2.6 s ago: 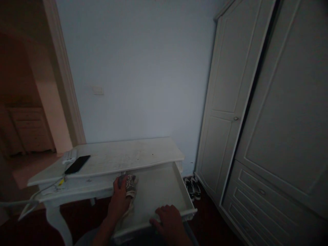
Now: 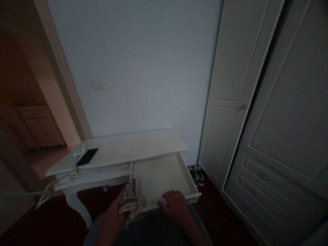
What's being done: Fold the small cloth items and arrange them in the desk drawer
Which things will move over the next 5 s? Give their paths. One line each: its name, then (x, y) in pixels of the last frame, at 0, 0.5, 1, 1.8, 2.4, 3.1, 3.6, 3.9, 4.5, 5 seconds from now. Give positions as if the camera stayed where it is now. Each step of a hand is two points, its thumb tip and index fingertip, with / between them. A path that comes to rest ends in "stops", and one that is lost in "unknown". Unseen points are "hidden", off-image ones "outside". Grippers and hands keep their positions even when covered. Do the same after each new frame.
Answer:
brown and beige patterned cloth: (131, 199) (132, 181) (146, 211) (170, 185) (148, 176) (171, 171) (146, 189) (173, 180) (145, 190) (164, 170)
left hand: (122, 206)/(126, 188) (126, 183)/(128, 172) (143, 217)/(152, 196) (165, 199)/(165, 176) (150, 197)/(151, 202) (152, 197)/(151, 204) (150, 199)/(149, 206) (150, 199)/(149, 205) (150, 200)/(151, 203) (150, 200)/(150, 205)
right hand: (159, 202)/(163, 200) (159, 202)/(163, 200) (165, 191)/(162, 192) (165, 191)/(164, 179) (146, 185)/(146, 172) (173, 176)/(169, 168) (151, 198)/(143, 194) (176, 188)/(169, 179) (151, 202)/(145, 196) (162, 170)/(162, 163)

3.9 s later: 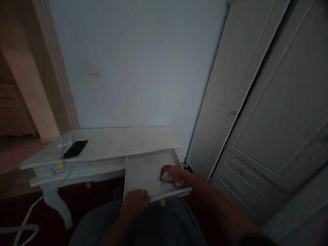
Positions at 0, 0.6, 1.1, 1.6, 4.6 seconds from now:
brown and beige patterned cloth: (167, 176) (140, 185) (159, 166) (153, 185) (149, 174)
right hand: (170, 183)/(163, 174) (146, 196)/(140, 190) (157, 166)/(156, 159) (159, 194)/(151, 186) (149, 175)/(147, 170)

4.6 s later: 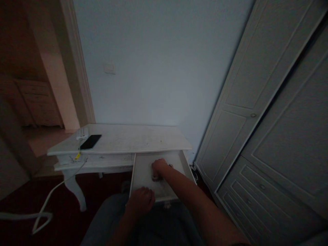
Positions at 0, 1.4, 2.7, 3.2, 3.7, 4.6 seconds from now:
brown and beige patterned cloth: (156, 173) (139, 173) (138, 187) hidden hidden (146, 187)
right hand: (155, 174)/(154, 169) (139, 181)/(138, 168) (143, 196)/(138, 191) unknown

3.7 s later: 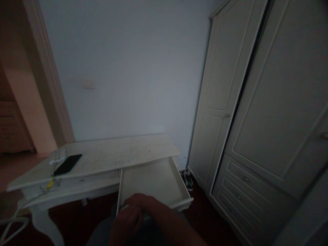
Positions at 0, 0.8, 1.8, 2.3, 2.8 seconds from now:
brown and beige patterned cloth: hidden (137, 204) (149, 200) (157, 206) (130, 208)
left hand: (137, 211)/(139, 215) (137, 213)/(140, 214) (149, 209)/(146, 201) (155, 213)/(153, 199) (125, 213)/(126, 201)

